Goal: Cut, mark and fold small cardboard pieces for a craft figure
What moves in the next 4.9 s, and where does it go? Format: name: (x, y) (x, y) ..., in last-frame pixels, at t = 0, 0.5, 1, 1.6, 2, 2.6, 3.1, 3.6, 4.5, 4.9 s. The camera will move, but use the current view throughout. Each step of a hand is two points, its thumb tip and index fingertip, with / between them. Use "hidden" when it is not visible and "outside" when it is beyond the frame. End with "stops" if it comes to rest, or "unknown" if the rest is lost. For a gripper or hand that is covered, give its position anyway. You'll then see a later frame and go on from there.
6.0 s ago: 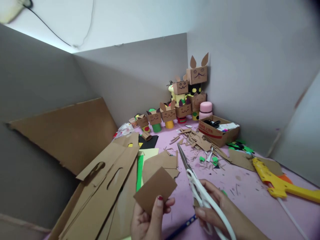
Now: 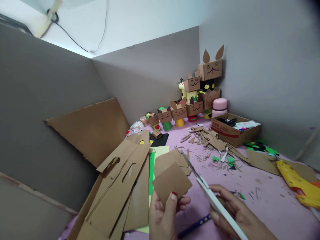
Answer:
small cardboard rectangle: (171, 183) (206, 216) (185, 202) (183, 192) (189, 200) (209, 223) (205, 224) (202, 198) (208, 192) (204, 191)
white-handled scissors: (210, 195) (220, 187) (217, 196) (230, 168) (238, 170) stops
zigzag-edged cardboard piece: (185, 171) (185, 171) (185, 171) (185, 171) (185, 171) (185, 171) (185, 171) (178, 170) (201, 189) (202, 194)
left hand: (179, 189)/(171, 186) (208, 214)/(201, 204) (186, 190)/(182, 186) (177, 185)/(175, 176) (186, 191)/(185, 180) (169, 183)/(170, 174) (177, 182)/(175, 173) (173, 176)/(172, 187) (196, 193)/(193, 194) (196, 194)/(194, 196)
right hand: (208, 213)/(201, 193) (212, 203)/(209, 181) (212, 209)/(204, 185) (244, 176)/(235, 165) (225, 186)/(217, 177) (208, 200)/(214, 207) (205, 201)/(211, 208) (210, 189)/(213, 191) (215, 181)/(213, 182) (213, 183)/(208, 186)

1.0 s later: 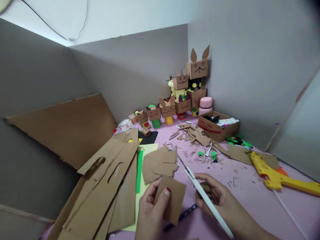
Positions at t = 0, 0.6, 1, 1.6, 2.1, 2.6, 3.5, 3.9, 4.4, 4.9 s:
small cardboard rectangle: (170, 199) (169, 189) (175, 196) (193, 216) (189, 216) (187, 193) (192, 187) (189, 186) (190, 190) (196, 177)
white-handled scissors: (200, 189) (213, 162) (220, 164) stops
zigzag-edged cardboard piece: (166, 169) (166, 169) (166, 169) (166, 169) (166, 169) (165, 168) (186, 185) (186, 189) (187, 187) (170, 176)
left hand: (171, 187)/(168, 183) (163, 183)/(162, 174) (171, 188)/(171, 177) (156, 181)/(157, 172) (164, 180)/(162, 171) (159, 174)/(159, 185) (181, 189)/(179, 189) (181, 190)/(180, 192) (177, 186)/(172, 173) (168, 177)/(160, 164)
right hand: (195, 202)/(189, 180) (225, 169)/(217, 159) (207, 180)/(201, 172) (192, 194)/(198, 200) (189, 196)/(195, 201) (194, 184)/(197, 185) (198, 176)/(197, 177) (196, 178)/(192, 181) (197, 179)/(192, 183) (202, 169)/(201, 176)

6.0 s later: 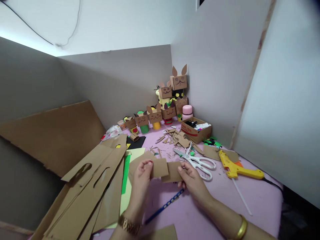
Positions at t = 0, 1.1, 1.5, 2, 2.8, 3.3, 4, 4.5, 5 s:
small cardboard rectangle: (174, 172) (171, 180) (171, 176) (171, 174) (172, 172) (171, 173) (172, 180) (170, 186) (170, 187)
small plain cardboard piece: (159, 168) (167, 177) (169, 176) (169, 174) (168, 173) (166, 175) (147, 170) (143, 171) (143, 171)
left hand: (152, 161)/(152, 161) (162, 174)/(166, 169) (164, 174)/(166, 167) (166, 177)/(164, 167) (165, 176)/(165, 166) (167, 178)/(166, 169) (154, 182)/(151, 169) unknown
right hand: (178, 166)/(177, 171) (175, 170)/(172, 174) (175, 169)/(174, 171) (177, 167)/(174, 170) (173, 171)/(173, 172) (173, 172)/(173, 173) (176, 177)/(176, 175) (173, 182)/(173, 180) (173, 183)/(173, 182)

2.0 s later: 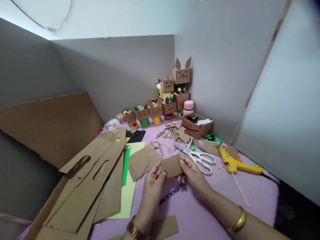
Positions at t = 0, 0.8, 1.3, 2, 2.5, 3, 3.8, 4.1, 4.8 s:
small cardboard rectangle: (173, 167) (173, 165) (172, 166) (173, 173) (171, 179) (171, 179) (173, 173) (173, 173) (172, 176)
small plain cardboard piece: (170, 167) (169, 166) (168, 168) (149, 162) (145, 161) stops
slotted cardboard sheet: (87, 179) (87, 179) (87, 179) (87, 179) (90, 180) (92, 181) (97, 161) (97, 174) (99, 170)
larger cardboard rectangle: outside outside outside outside outside outside outside outside (117, 204)
left hand: (168, 169)/(165, 160) (167, 169)/(166, 159) (169, 171)/(168, 162) (154, 175)/(152, 162) unknown
right hand: (179, 160)/(175, 163) (176, 164)/(175, 165) (175, 165)/(174, 166) (178, 170)/(177, 169) (175, 175)/(174, 173) (175, 175)/(174, 174) (177, 170)/(179, 174) (177, 172)/(179, 175) (177, 173)/(177, 176)

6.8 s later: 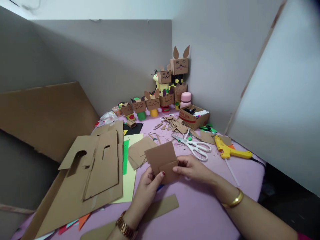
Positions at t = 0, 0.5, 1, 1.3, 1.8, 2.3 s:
small cardboard rectangle: (169, 172) (178, 178) (177, 178) (177, 178) (167, 170) (160, 172)
larger cardboard rectangle: (162, 160) (171, 168) (171, 168) (171, 167) (168, 155) (165, 161)
left hand: (165, 173)/(166, 165) (172, 182)/(173, 179) (173, 182)/(174, 178) (173, 180)/(173, 175) (165, 171)/(167, 169) (157, 167)/(157, 162)
right hand: (173, 170)/(172, 172) (183, 181)/(177, 179) (179, 168)/(180, 177) (180, 174)/(180, 177) (175, 162)/(173, 168) (181, 152)/(179, 154)

